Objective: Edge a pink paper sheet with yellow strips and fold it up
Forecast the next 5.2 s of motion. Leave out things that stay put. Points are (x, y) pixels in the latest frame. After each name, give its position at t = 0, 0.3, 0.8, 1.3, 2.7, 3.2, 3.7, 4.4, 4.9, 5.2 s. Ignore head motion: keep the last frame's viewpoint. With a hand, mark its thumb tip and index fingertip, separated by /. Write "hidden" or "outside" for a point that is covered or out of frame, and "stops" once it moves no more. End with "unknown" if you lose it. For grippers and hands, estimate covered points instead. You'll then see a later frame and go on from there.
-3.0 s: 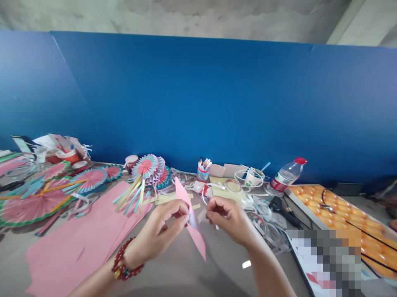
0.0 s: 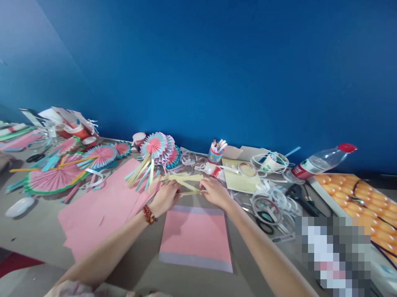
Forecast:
long yellow paper strip: (190, 193) (191, 194) (186, 210) stops
left hand: (180, 194)/(180, 194) (179, 192)/(179, 195) (171, 204)/(172, 205) stops
right hand: (205, 191)/(201, 191) (208, 192)/(204, 194) (204, 209)/(201, 212) (204, 208)/(202, 208) (204, 212)/(201, 210) stops

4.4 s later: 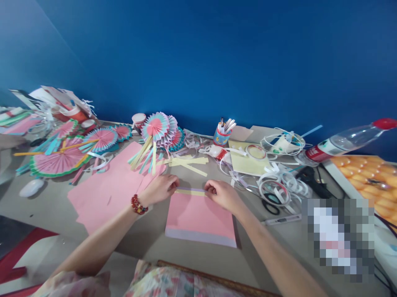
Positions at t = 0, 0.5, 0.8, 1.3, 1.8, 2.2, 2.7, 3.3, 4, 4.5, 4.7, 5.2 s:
long yellow paper strip: (191, 193) (191, 193) (191, 193) (191, 193) (191, 193) (197, 193) (204, 194) (204, 196) (199, 194) stops
long yellow paper strip: (194, 169) (194, 169) (194, 169) (194, 169) (194, 169) (194, 169) (194, 169) (194, 169) (194, 169) (194, 171) (199, 177) (207, 192)
left hand: (173, 187)/(177, 188) (174, 187)/(177, 188) (174, 187)/(177, 187) (174, 187)/(177, 187) (173, 186)/(176, 186) (199, 206)/(205, 204) (198, 208)/(204, 204) (199, 212)/(207, 202) (203, 219)/(207, 207) (190, 180)/(194, 174) (191, 180)/(195, 175) (195, 183)/(200, 185)
right hand: (209, 194)/(206, 191) (209, 194)/(206, 191) (209, 194)/(206, 191) (209, 194)/(206, 192) (210, 194)/(207, 192) (209, 193)/(207, 192) (213, 186)/(214, 189) (220, 202)/(212, 197) (206, 174)/(205, 170) (205, 175)/(201, 175) (214, 181)/(207, 177) (224, 197)/(219, 196)

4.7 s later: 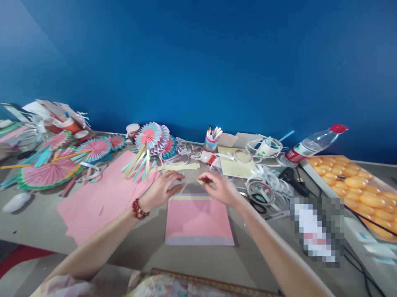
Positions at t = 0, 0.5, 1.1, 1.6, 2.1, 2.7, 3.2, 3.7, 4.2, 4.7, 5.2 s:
long yellow paper strip: (191, 181) (197, 195) (196, 216) (193, 228) (190, 232) (190, 236) stops
left hand: (183, 184)/(187, 180) (186, 187)/(191, 188) (178, 209)/(175, 214) (171, 223)/(170, 227) (170, 227)/(171, 229) (172, 228)/(173, 231) (170, 229)/(174, 232) (169, 231)/(176, 231) stops
right hand: (204, 184)/(198, 181) (214, 198)/(209, 197) (217, 216)/(214, 219) (216, 226)/(212, 227) (213, 228)/(214, 234) (211, 229)/(207, 230) (211, 230)/(209, 232) stops

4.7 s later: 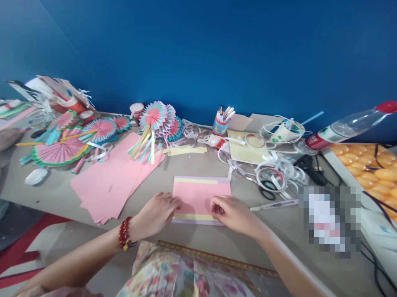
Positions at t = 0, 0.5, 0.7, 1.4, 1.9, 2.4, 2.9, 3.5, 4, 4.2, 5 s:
left hand: (174, 210)/(179, 211) (173, 211)/(180, 210) (174, 210)/(180, 211) (173, 211)/(180, 211) (172, 212)/(178, 212) (174, 209)/(178, 208) (197, 256)/(210, 227) (174, 245)/(185, 225) (170, 238)/(182, 226) (172, 229)/(184, 221) (171, 209)/(180, 196)
right hand: (217, 213)/(215, 214) (217, 213)/(215, 213) (217, 214)/(214, 214) (216, 213)/(214, 214) (217, 212)/(214, 214) (217, 212)/(215, 215) (223, 221)/(212, 220) (229, 225)/(219, 221) (234, 219)/(223, 211) (239, 206)/(230, 198) (224, 216)/(214, 205)

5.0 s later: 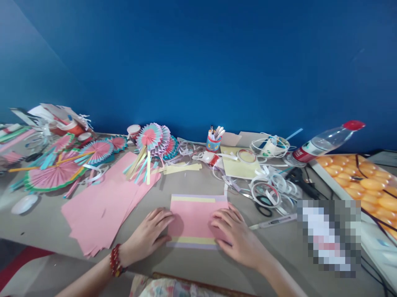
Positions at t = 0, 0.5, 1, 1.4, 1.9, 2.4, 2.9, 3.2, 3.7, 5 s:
left hand: (167, 233)/(176, 218) (173, 187)/(178, 186) (190, 168)/(189, 170) (189, 167)/(190, 170) (186, 174)/(187, 177) (193, 184)/(197, 181) (170, 168)/(172, 167) (168, 168)/(171, 165) (168, 167)/(172, 165) (181, 172)/(183, 175)
right hand: (222, 238)/(211, 226) (233, 207)/(229, 203) (234, 205)/(229, 201) (236, 205)/(230, 202) (228, 209)/(223, 205) (234, 208)/(230, 208) (236, 208)/(233, 207) (236, 207)/(233, 207) (230, 206)/(227, 208) (232, 204)/(228, 207)

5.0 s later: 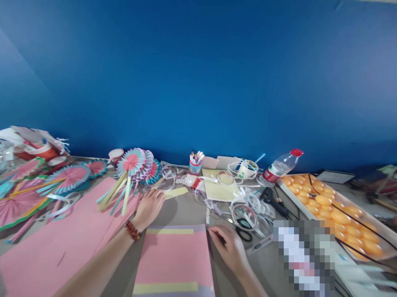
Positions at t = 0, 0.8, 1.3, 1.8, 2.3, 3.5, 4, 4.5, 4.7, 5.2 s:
short yellow paper strip: hidden (195, 228) (197, 226) (205, 254) (205, 239) (203, 235) stops
left hand: (163, 198)/(165, 200) (189, 234)/(194, 238) (183, 229)/(190, 226) (179, 253)/(186, 244) (180, 254)/(187, 246) (182, 251)/(190, 242) stops
right hand: (213, 231)/(210, 235) (202, 244)/(196, 226) (205, 224)/(208, 231) (204, 246)/(203, 248) (205, 236)/(205, 239) (205, 231)/(205, 234) (206, 231)/(205, 234) stops

